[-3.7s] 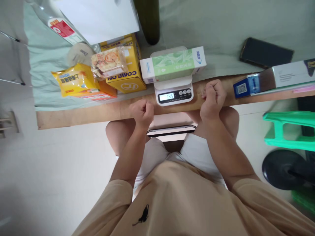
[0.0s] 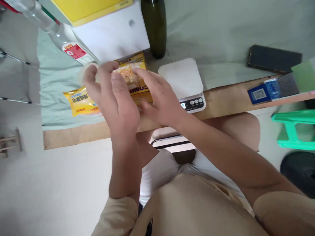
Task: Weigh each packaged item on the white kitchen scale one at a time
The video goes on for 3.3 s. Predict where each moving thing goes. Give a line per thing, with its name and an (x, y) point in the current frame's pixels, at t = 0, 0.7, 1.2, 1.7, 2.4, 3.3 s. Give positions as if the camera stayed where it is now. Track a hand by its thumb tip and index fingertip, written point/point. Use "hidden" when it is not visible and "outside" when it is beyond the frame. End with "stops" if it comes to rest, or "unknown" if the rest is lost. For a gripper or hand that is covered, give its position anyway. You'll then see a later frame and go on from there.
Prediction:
clear-wrapped pastry snack: (130, 76) (176, 67) (180, 76) stops
left hand: (115, 77)/(121, 65) (212, 110)/(211, 75) (197, 85)/(189, 73) (164, 103)/(155, 117) (166, 100)/(156, 116) (166, 105)/(156, 116)

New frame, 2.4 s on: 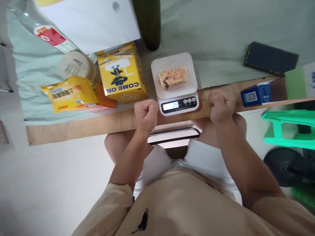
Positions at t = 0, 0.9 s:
right hand: (213, 90)/(219, 107) (203, 95)/(208, 107)

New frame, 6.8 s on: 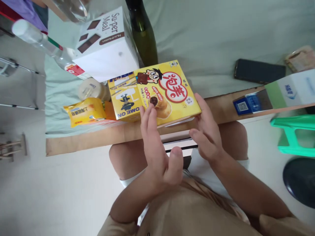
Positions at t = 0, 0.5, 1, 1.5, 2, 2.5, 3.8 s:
yellow cream puff box with cartoon boy: (166, 93) (172, 91) stops
left hand: (178, 151)/(157, 108) (173, 126)/(165, 101) unknown
right hand: (186, 130)/(193, 92) (188, 119)/(192, 93) (213, 111)/(210, 121) (206, 112)/(206, 123) (204, 112)/(204, 122) (203, 112)/(202, 122) (195, 112)/(197, 109)

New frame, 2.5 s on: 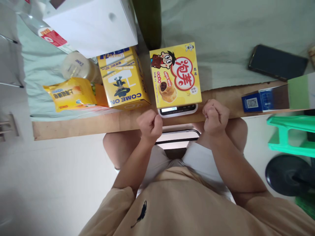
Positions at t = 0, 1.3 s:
left hand: (158, 114)/(154, 127) (170, 121)/(157, 99)
right hand: (208, 107)/(205, 118) (198, 106)/(200, 102)

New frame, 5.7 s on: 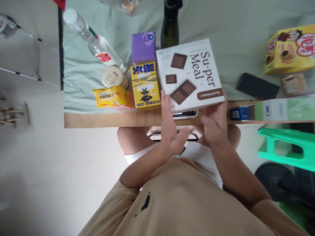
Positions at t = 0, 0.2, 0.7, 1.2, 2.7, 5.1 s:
white Su-per Meal box: (191, 75) (193, 80) (186, 81) (186, 81) (186, 81) hidden
left hand: (190, 133)/(171, 93) (189, 122)/(177, 94) (174, 124)/(168, 101) (167, 120)/(162, 129) (167, 122)/(164, 130) unknown
right hand: (200, 118)/(215, 89) (200, 113)/(212, 91) (197, 114)/(207, 95) (204, 111)/(209, 121) (210, 111)/(208, 118) unknown

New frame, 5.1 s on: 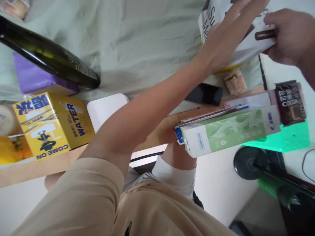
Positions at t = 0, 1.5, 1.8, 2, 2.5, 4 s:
yellow COME ON box: (53, 125) (58, 125) (55, 137) (39, 149) (91, 115) (100, 110)

